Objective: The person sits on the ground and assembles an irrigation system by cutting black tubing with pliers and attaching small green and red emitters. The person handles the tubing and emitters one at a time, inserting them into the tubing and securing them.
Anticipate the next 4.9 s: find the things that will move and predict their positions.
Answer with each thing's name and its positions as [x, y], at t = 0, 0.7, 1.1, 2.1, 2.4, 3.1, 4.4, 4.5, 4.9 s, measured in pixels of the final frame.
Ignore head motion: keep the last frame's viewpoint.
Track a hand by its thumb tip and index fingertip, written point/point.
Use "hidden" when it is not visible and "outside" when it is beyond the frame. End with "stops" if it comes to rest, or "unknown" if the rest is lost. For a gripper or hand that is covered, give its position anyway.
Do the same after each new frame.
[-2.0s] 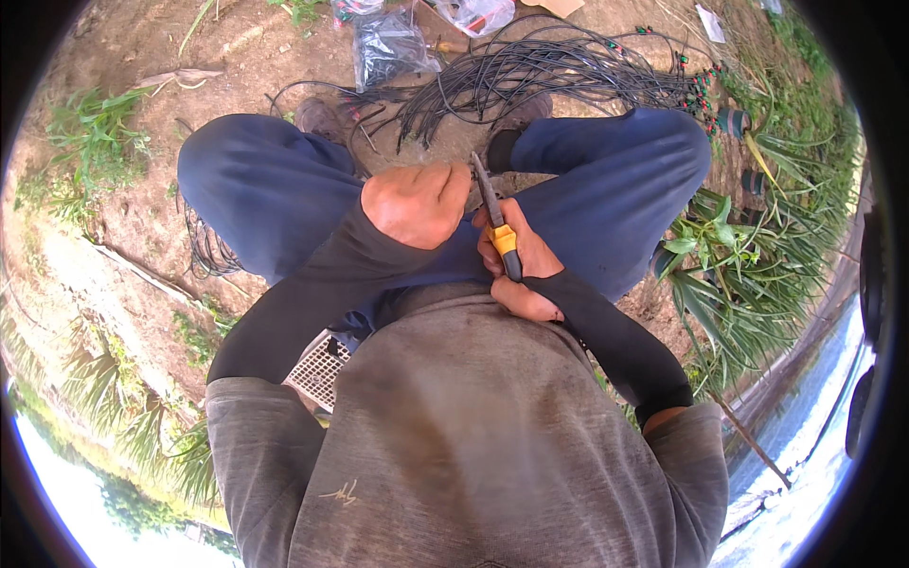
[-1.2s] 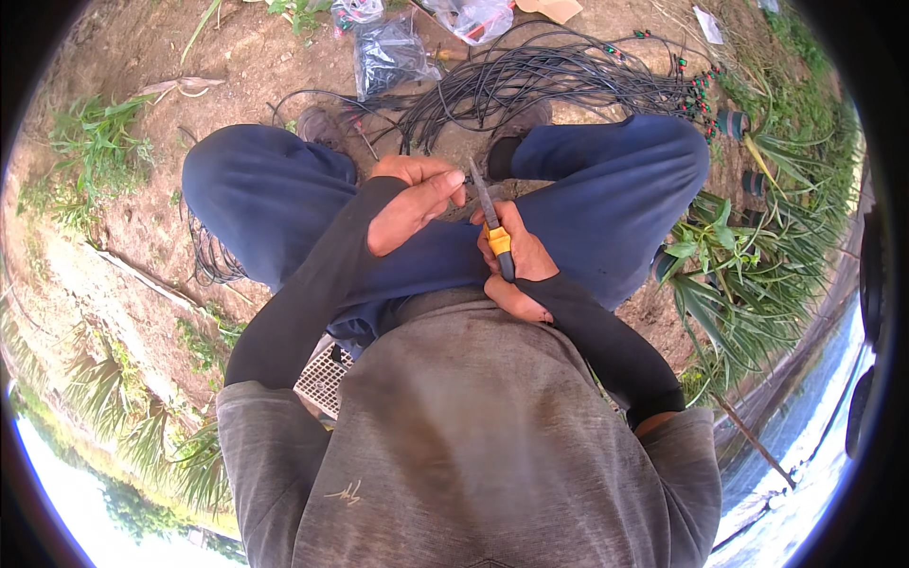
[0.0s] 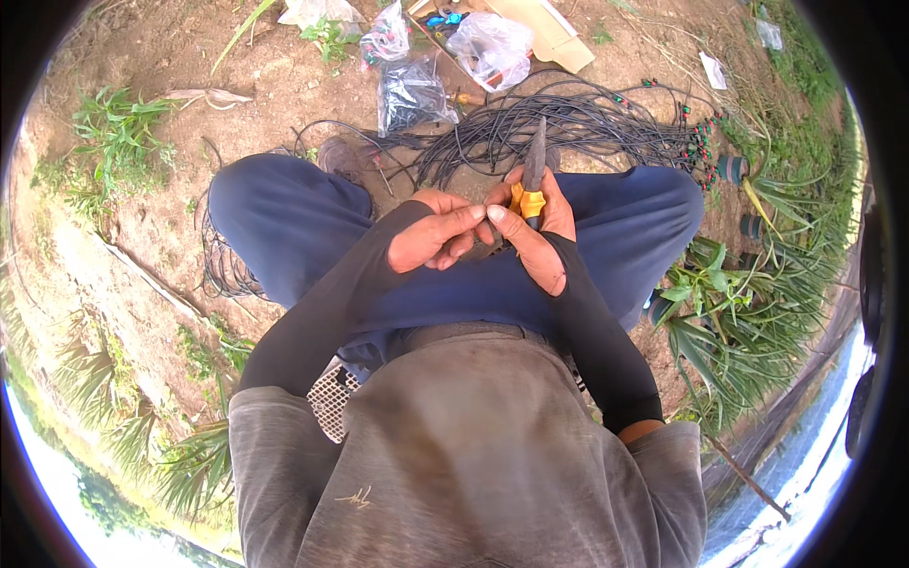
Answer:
yellow-handled pliers: [531, 190] [718, 180] [571, 134] [462, 183] stops
long black tube: [484, 216] [428, 105] [318, 139] outside outside outside [457, 203] [454, 209] [459, 218]
left hand: [480, 209]/[483, 242] [164, 149]/[170, 144] [80, 130]/[91, 113] outside outside outside [451, 209]/[470, 200] [449, 216]/[470, 208] [454, 223]/[470, 217]
right hand: [493, 213]/[509, 183] [724, 161]/[723, 161] [562, 144]/[568, 127] [454, 154]/[451, 146] [443, 145]/[449, 136] [445, 144]/[446, 139] [502, 218]/[500, 212] [505, 225]/[503, 218] [502, 229]/[502, 224]

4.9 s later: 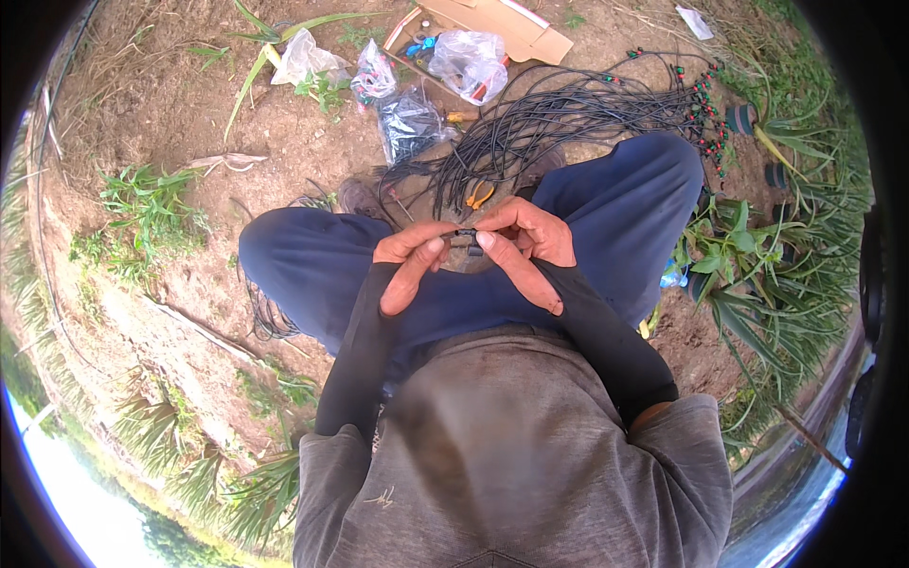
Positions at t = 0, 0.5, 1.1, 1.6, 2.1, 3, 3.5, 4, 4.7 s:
long black tube: [446, 236] [450, 248] [410, 225] [421, 209] [415, 232] [411, 241] [415, 177] [372, 90] [364, 81]
black connector with grey socket: [473, 241] [472, 250] [473, 258] [471, 241] [484, 269] [486, 282] [421, 149] [382, 84] [372, 71]
left hand: [441, 241]/[457, 232] [448, 254]/[461, 246] [440, 264]/[457, 247] [452, 254]/[455, 244] [470, 285]/[469, 297] [462, 290]/[470, 276] [413, 160]/[417, 152] [361, 92]/[388, 105] [357, 79]/[383, 91]
right hand: [483, 238]/[482, 233] [485, 248]/[484, 245] [483, 257]/[484, 261] [494, 254]/[475, 226] [497, 280]/[492, 263] [488, 277]/[497, 293] [486, 186]/[487, 185] [492, 211]/[494, 208] [491, 211]/[493, 208]

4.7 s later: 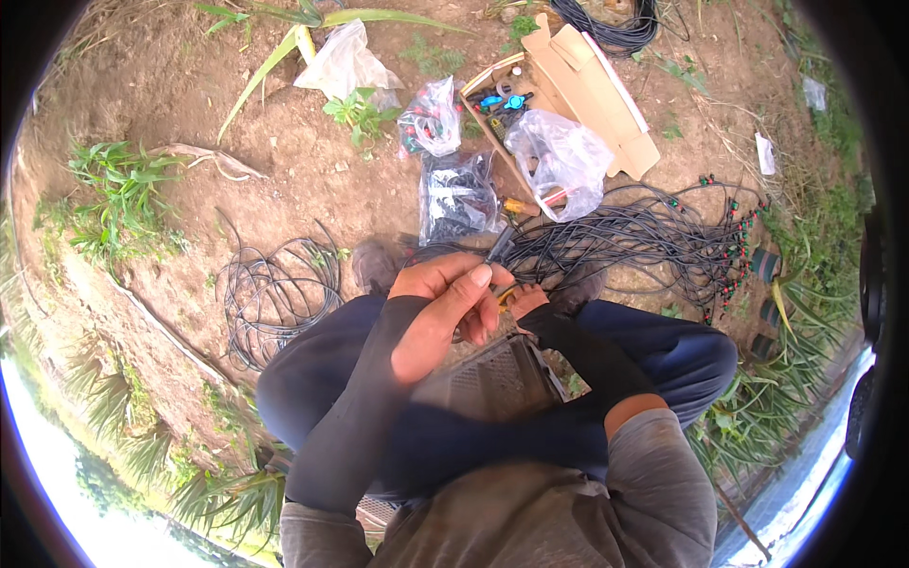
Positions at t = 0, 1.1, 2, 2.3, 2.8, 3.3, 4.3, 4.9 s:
long black tube: [487, 261] [500, 411] [494, 442] [486, 442] [501, 454] [508, 483] [482, 466] [478, 471]
black connector with grey socket: [503, 247] [515, 462] hidden hidden [522, 485] [531, 514] [518, 519] [519, 523]
left hand: [483, 267]/[507, 283] [511, 473]/[511, 471] [495, 503]/[491, 497] [492, 495]/[487, 494] [509, 487]/[506, 482] [524, 521]/[514, 532] [509, 524]/[505, 526] [500, 526]/[509, 522]
right hand: [513, 307]/[515, 303] [535, 480]/[539, 469] [502, 503]/[517, 493] [506, 497]/[512, 486] [533, 506]/[525, 475] [537, 512]/[540, 506] [526, 522]/[536, 521] [524, 525]/[534, 521]

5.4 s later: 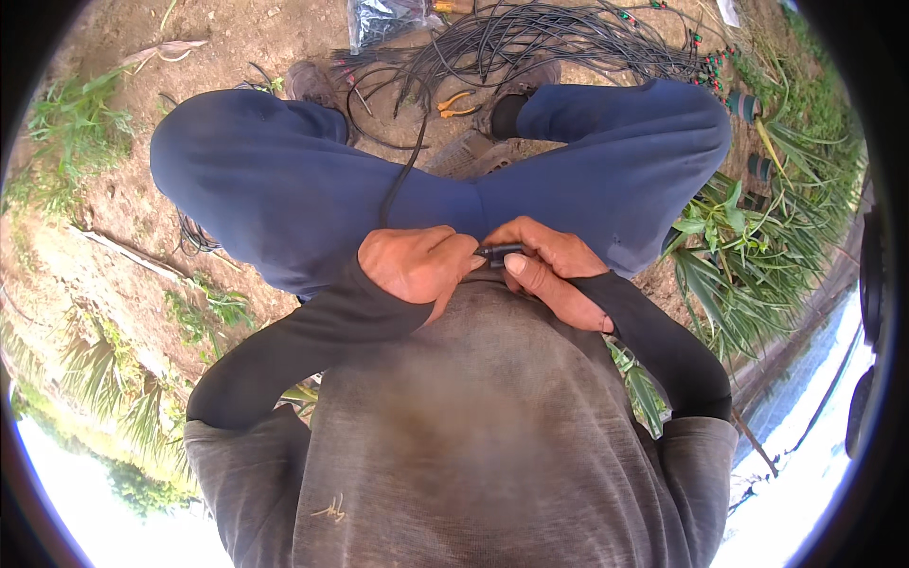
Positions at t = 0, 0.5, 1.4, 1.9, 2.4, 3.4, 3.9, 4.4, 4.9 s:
black connector with grey socket: [493, 256] [499, 259] [502, 281] [494, 288] [498, 281] [495, 247] [480, 266] [487, 229] [486, 232]
left hand: [462, 260]/[460, 251] [477, 243]/[474, 283] [475, 288]/[466, 292] [469, 300]/[459, 291] [461, 303]/[467, 285] [460, 267]/[460, 274] [456, 282]/[456, 276] [453, 251]/[463, 231] [469, 248]/[457, 248]
right hand: [502, 264]/[497, 253] [508, 276]/[506, 234] [524, 280]/[534, 269] [509, 304]/[531, 286] [495, 305]/[517, 303] [495, 268]/[513, 279] [486, 282]/[511, 282] [491, 234]/[511, 279] [481, 249]/[500, 277]

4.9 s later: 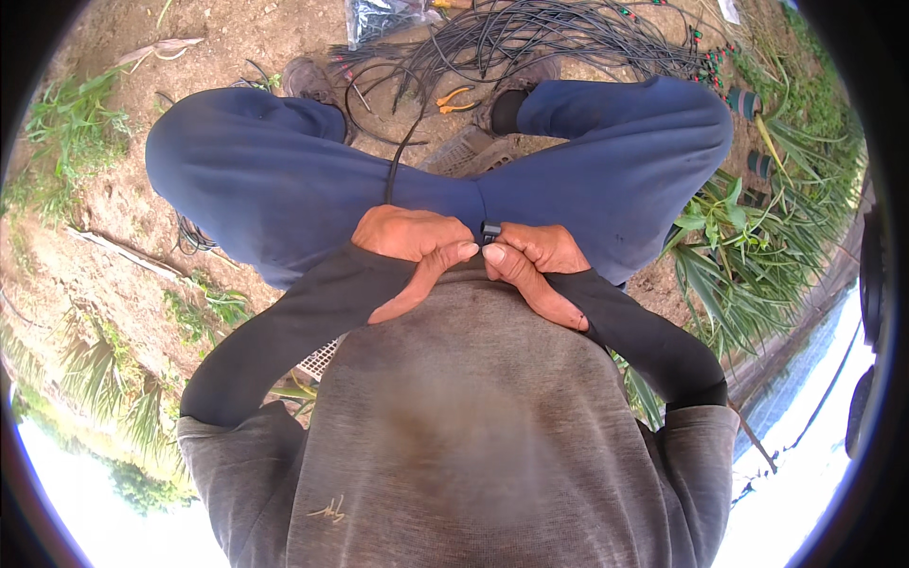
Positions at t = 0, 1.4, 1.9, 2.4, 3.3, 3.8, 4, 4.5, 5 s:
long black tube: [396, 159] [522, 168] [519, 178] [392, 64] outside outside outside outside outside
black connector with grey socket: [489, 231] [591, 59] [579, 72] outside hidden outside outside outside outside
short black tube piece: hidden [615, 78] [600, 85] outside hidden outside outside outside outside
left hand: [472, 248]/[460, 247] [586, 90]/[594, 103] [568, 97]/[586, 121] outside unknown
right hand: [484, 249]/[503, 276] [632, 76]/[614, 51] [616, 76]/[599, 56] outside outside outside outside outside outside

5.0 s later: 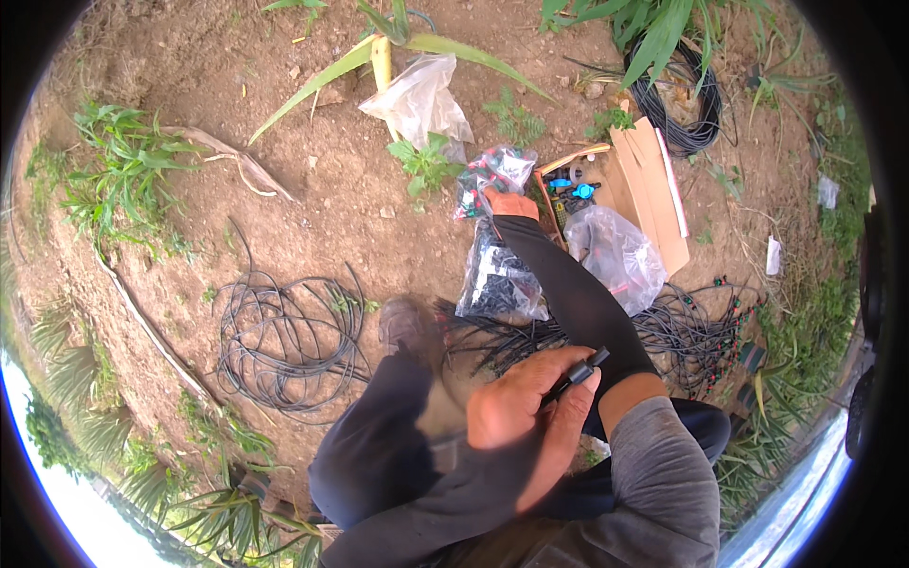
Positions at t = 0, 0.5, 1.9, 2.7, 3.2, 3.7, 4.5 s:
long black tube: [548, 398] [551, 397] [519, 516] hidden hidden hidden [505, 497]
black connector with grey socket: [579, 372] [582, 374] [610, 447] [607, 562] outside [608, 545] [562, 431]
short black tube piece: [598, 356] [599, 359] [628, 447] [617, 560] outside [618, 555] [581, 426]
green and red emitter: hidden hidden [665, 469] [645, 560] outside [645, 559] [615, 409]
left hand: [586, 381]/[581, 354] [590, 384]/[585, 357] [619, 467]/[618, 447] outside/[604, 559] outside/[603, 567] [603, 554]/[605, 541] [576, 443]/[577, 422]
right hand: [496, 205]/[492, 198] [503, 204]/[506, 201] [655, 482]/[686, 442] [630, 566]/[641, 558] outside [627, 566]/[636, 560] [557, 397]/[557, 389]

